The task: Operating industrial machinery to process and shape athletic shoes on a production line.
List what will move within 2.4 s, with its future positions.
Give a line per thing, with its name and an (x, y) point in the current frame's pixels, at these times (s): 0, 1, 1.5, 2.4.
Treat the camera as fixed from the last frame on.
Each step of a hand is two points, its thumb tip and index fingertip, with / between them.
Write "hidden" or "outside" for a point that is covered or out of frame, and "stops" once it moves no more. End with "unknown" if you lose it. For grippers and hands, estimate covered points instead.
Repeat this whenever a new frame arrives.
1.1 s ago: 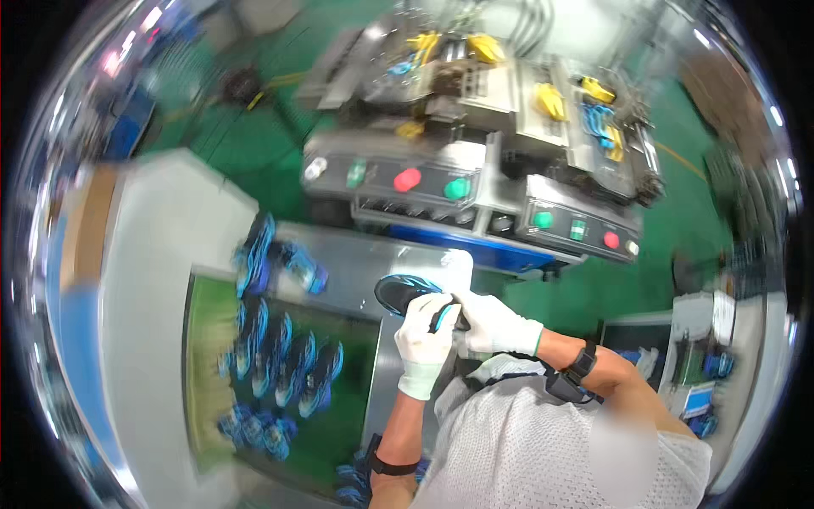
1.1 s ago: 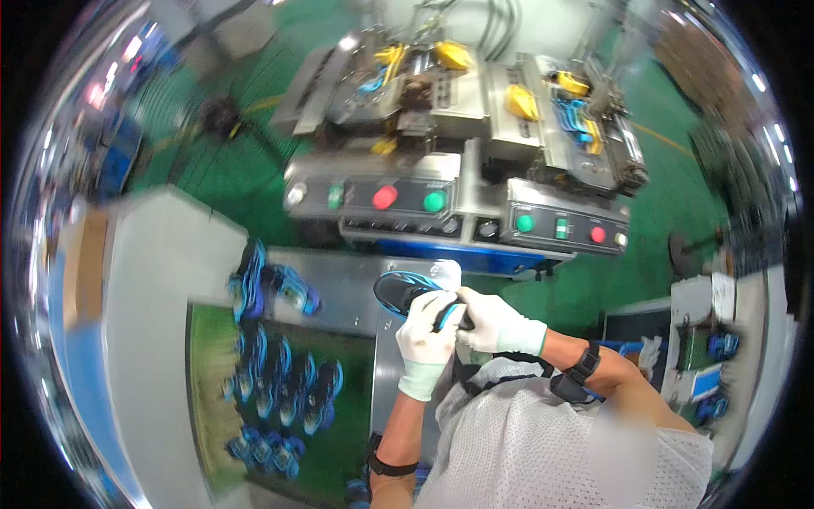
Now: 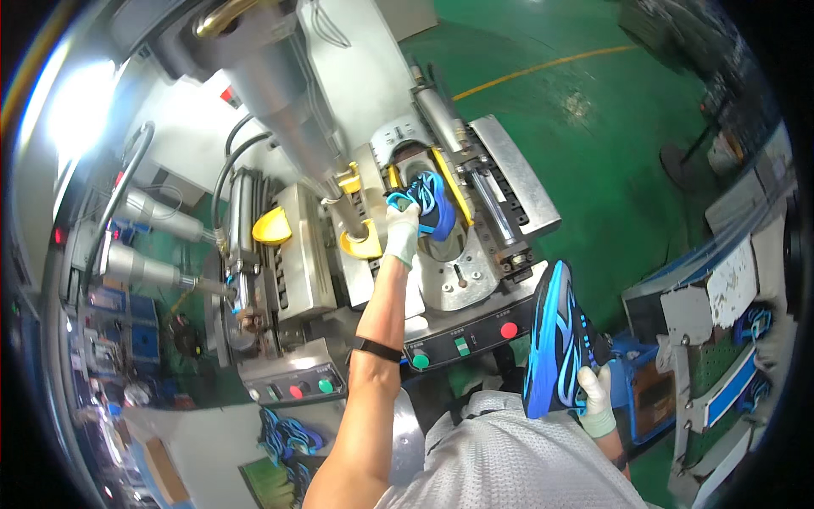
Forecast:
black and blue athletic shoe: (557, 341) (444, 205) (456, 169) (456, 169)
black and blue athletic shoe: (430, 204) (385, 436) (377, 428) (377, 428)
black and blue athletic shoe: (353, 498) (353, 498) (353, 498) (336, 487)
left hand: (416, 204)/(409, 202) (407, 445)/(389, 451) (401, 443)/(392, 435) (341, 497)/(329, 482)
right hand: (583, 370)/(576, 343) (438, 179)/(444, 159) (462, 345)/(437, 315) (364, 459)/(376, 453)

